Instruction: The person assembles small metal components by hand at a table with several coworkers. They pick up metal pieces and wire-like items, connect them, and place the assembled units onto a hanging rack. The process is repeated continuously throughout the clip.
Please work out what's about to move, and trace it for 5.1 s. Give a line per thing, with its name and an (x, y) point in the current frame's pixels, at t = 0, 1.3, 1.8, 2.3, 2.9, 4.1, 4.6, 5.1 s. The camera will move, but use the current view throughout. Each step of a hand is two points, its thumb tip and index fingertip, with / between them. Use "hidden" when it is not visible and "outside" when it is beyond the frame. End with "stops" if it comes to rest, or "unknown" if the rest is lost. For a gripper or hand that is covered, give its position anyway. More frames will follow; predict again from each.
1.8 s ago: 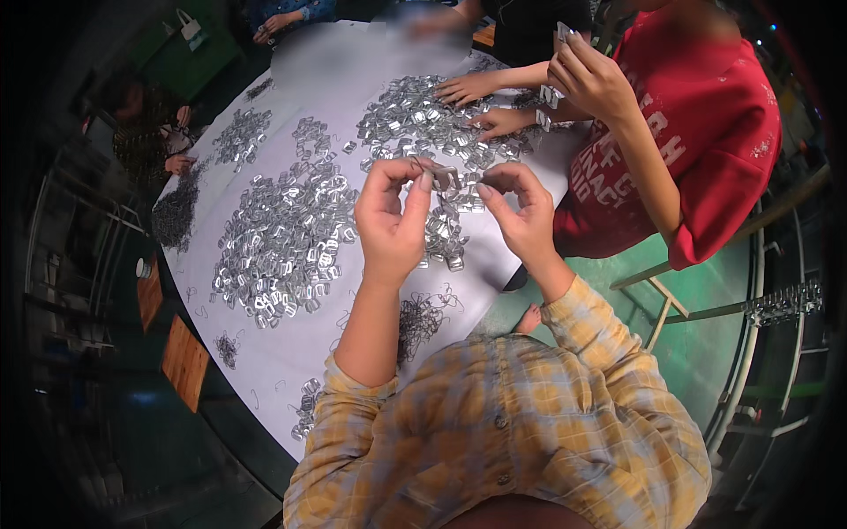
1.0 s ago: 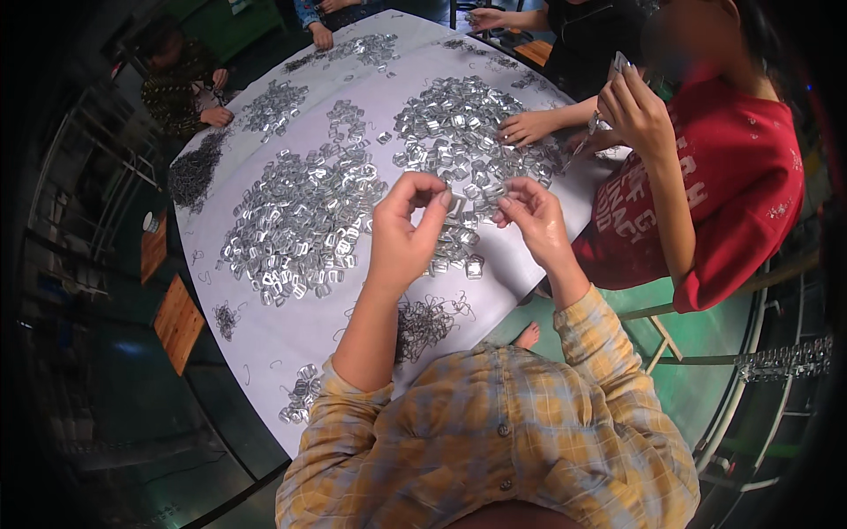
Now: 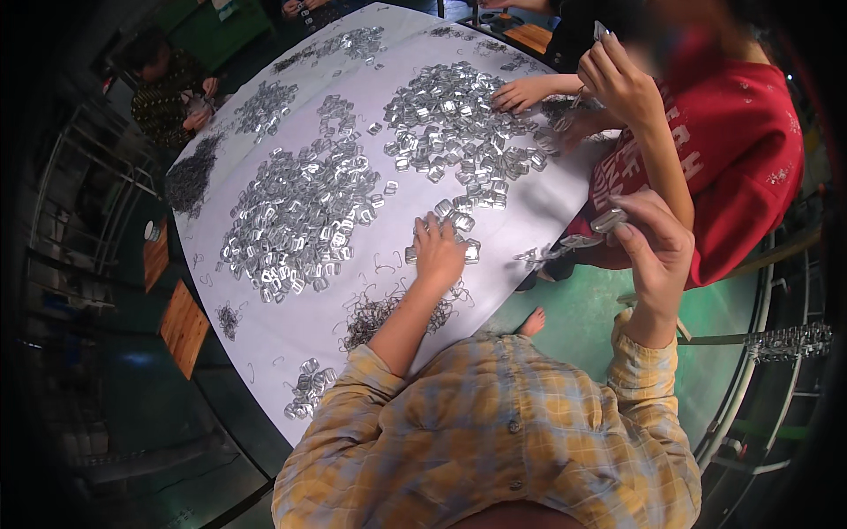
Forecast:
chain of metal buckles and wire hooks: (582, 235) (558, 292) (549, 290) (543, 294) (540, 290) (527, 293) (506, 311) (502, 301)
left hand: (462, 240)/(447, 218) (465, 228)/(465, 223) (503, 243)/(500, 237) (467, 247)/(467, 242) (473, 246)/(473, 243) (523, 287)/(522, 283) (504, 301)/(503, 294) (500, 292)/(488, 276)
right hand: (617, 227)/(609, 202) (571, 292)/(563, 277) (562, 293)/(557, 279) (555, 293)/(549, 279) (550, 288)/(545, 276) (535, 296)/(536, 285) (497, 270)/(496, 252) (510, 257)/(507, 254)

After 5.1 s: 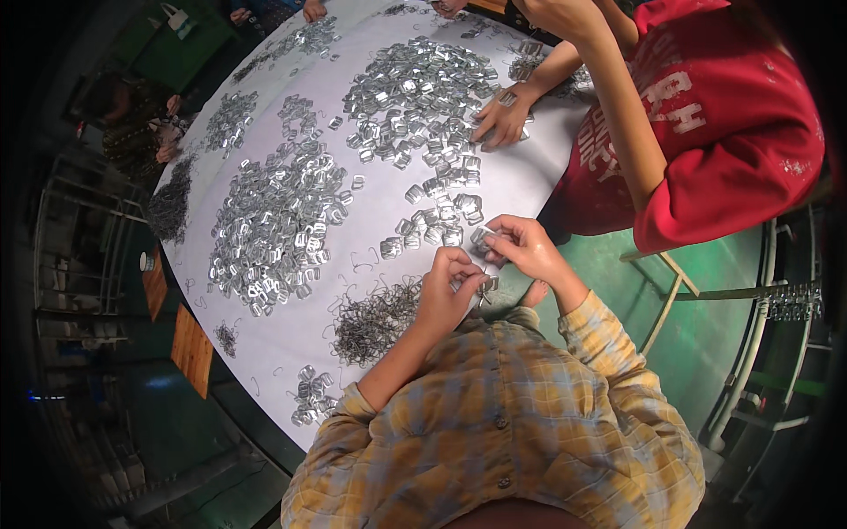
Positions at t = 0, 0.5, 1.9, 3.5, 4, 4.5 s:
chain of metal buckles and wire hooks: (484, 287) (501, 274) (510, 270) (508, 270) (504, 270) (493, 283)
silver metal buckle: (482, 241) (506, 263) hidden hidden hidden hidden
left hand: (481, 277)/(465, 263) (495, 283)/(483, 263) (453, 239)/(448, 213) (394, 144)/(391, 145) (365, 285)/(354, 275) (363, 316)/(362, 309)
right hand: (487, 240)/(484, 236) (510, 269)/(506, 263) (518, 273)/(517, 267) (518, 266)/(517, 261) (514, 268)/(514, 266) (502, 279)/(501, 274)

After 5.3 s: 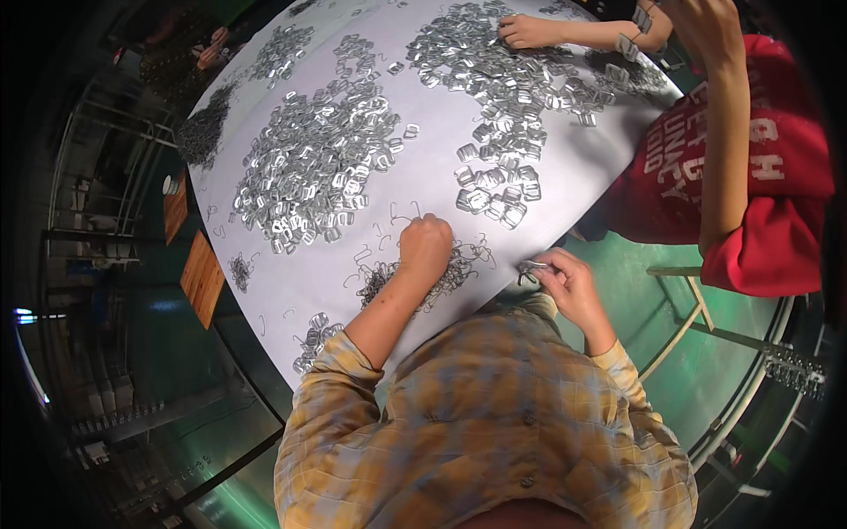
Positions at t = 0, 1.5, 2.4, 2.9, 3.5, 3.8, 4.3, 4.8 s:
chain of metal buckles and wire hooks: (531, 271) (524, 279) (513, 275) (524, 261) (529, 267) (532, 265) (518, 268) (518, 277)
silver metal buckle: hidden hidden (522, 228) (530, 255) hidden hidden hidden hidden
left hand: (435, 232)/(432, 235) (513, 265)/(510, 260) (507, 268)/(505, 263) (518, 270)/(514, 261) (365, 255)/(367, 258) (364, 255)/(363, 256) (492, 254)/(488, 250) (504, 266)/(505, 262)
right hand: (536, 273)/(537, 265) (529, 282)/(533, 272) (522, 231)/(525, 218) (530, 261)/(535, 249) (543, 267)/(549, 255) (538, 268)/(542, 255) (519, 275)/(521, 262) (520, 280)/(525, 269)

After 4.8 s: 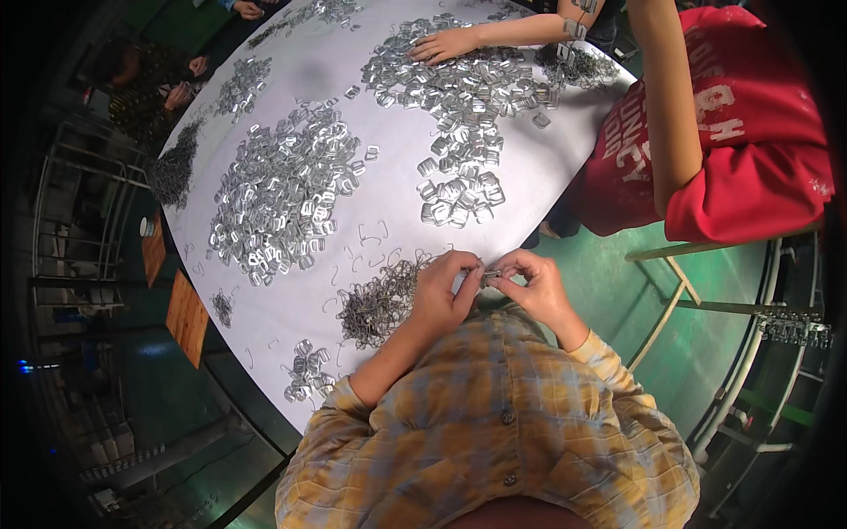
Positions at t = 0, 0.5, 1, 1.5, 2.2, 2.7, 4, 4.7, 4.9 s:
chain of metal buckles and wire hooks: (490, 279) (488, 278) (499, 260) (503, 250) (515, 258) (507, 271) (502, 279) (509, 256) (521, 252)
silver metal buckle: hidden hidden hidden hidden hidden hidden (498, 189) (510, 250) hidden
left hand: (475, 271)/(475, 267) (470, 264)/(466, 260) (488, 243)/(484, 241) (497, 254)/(492, 250) (334, 281)/(334, 280) (417, 251)/(414, 249) (496, 273)/(495, 269) (500, 266)/(497, 260) (453, 207)/(453, 199)
right hand: (493, 283)/(496, 271) (468, 222)/(480, 206) (493, 230)/(493, 209) (514, 243)/(512, 223) (525, 255)/(525, 241) (514, 270)/(516, 246) (490, 195)/(502, 186) (513, 259)/(513, 247) (531, 258)/(531, 249)

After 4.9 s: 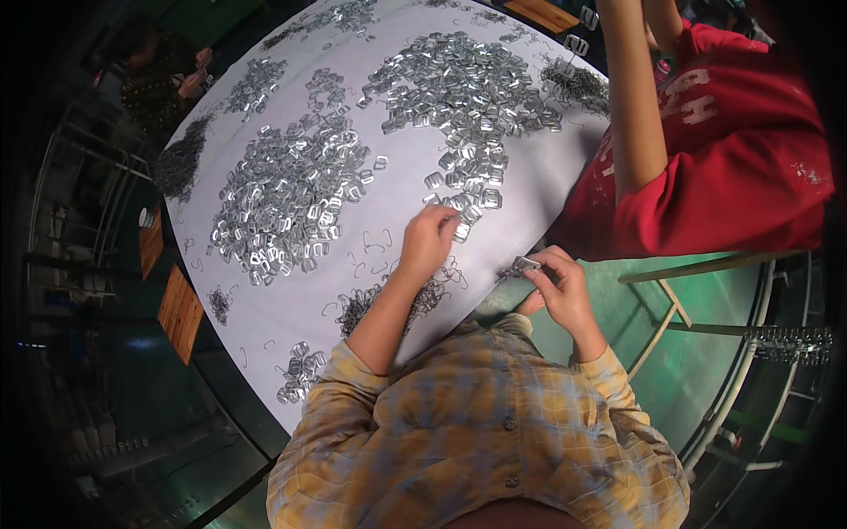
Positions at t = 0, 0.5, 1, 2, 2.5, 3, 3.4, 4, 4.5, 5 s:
chain of metal buckles and wire hooks: (519, 267) (515, 275) (508, 274) (526, 265) (530, 262) (504, 293) (499, 279) (523, 257) (543, 263) (540, 256)
silver metal buckle: hidden hidden hidden hidden hidden (495, 195) (510, 222) (528, 250) hidden hidden
left hand: (455, 222)/(455, 214) (428, 168)/(444, 158) (400, 189)/(403, 179) (517, 265)/(516, 259) (522, 260)/(521, 254) (505, 289)/(506, 285) (499, 265)/(496, 259) (511, 268)/(514, 259) (437, 152)/(437, 154) (444, 154)/(444, 156)
right hand: (528, 273)/(529, 265) (524, 282)/(521, 273) (517, 279)/(514, 271) (531, 268)/(534, 262) (543, 256)/(542, 252) (485, 202)/(495, 189) (514, 225)/(509, 218) (535, 252)/(530, 244) (558, 262)/(556, 255) (550, 254)/(549, 250)

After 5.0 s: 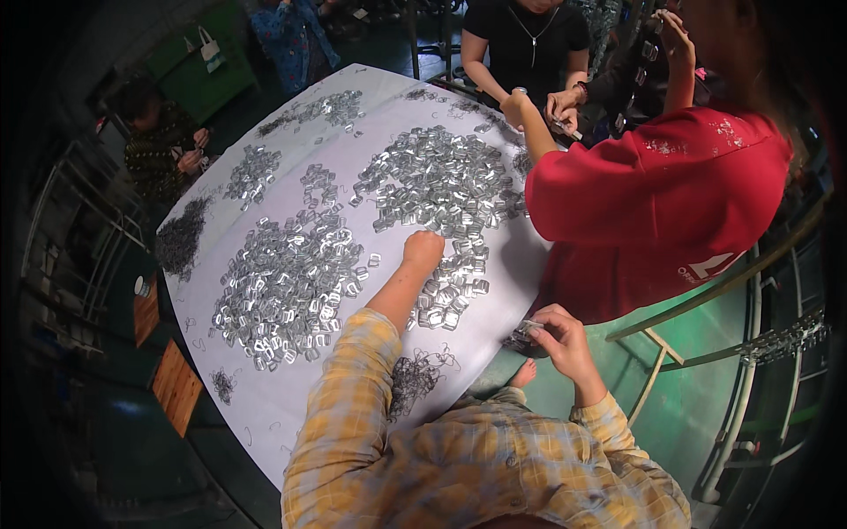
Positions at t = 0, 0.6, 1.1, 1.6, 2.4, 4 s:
chain of metal buckles and wire hooks: (524, 333) (516, 342) (522, 330) (520, 339) (619, 385) hidden
left hand: (431, 247)/(431, 248) (430, 246)/(430, 246) (488, 284)/(490, 283) (514, 325)/(516, 323) (633, 363)/(636, 359) unknown
right hand: (533, 330)/(532, 327) (531, 337)/(529, 333) (528, 327)/(527, 320) (528, 337)/(528, 332) (622, 373)/(622, 367) unknown

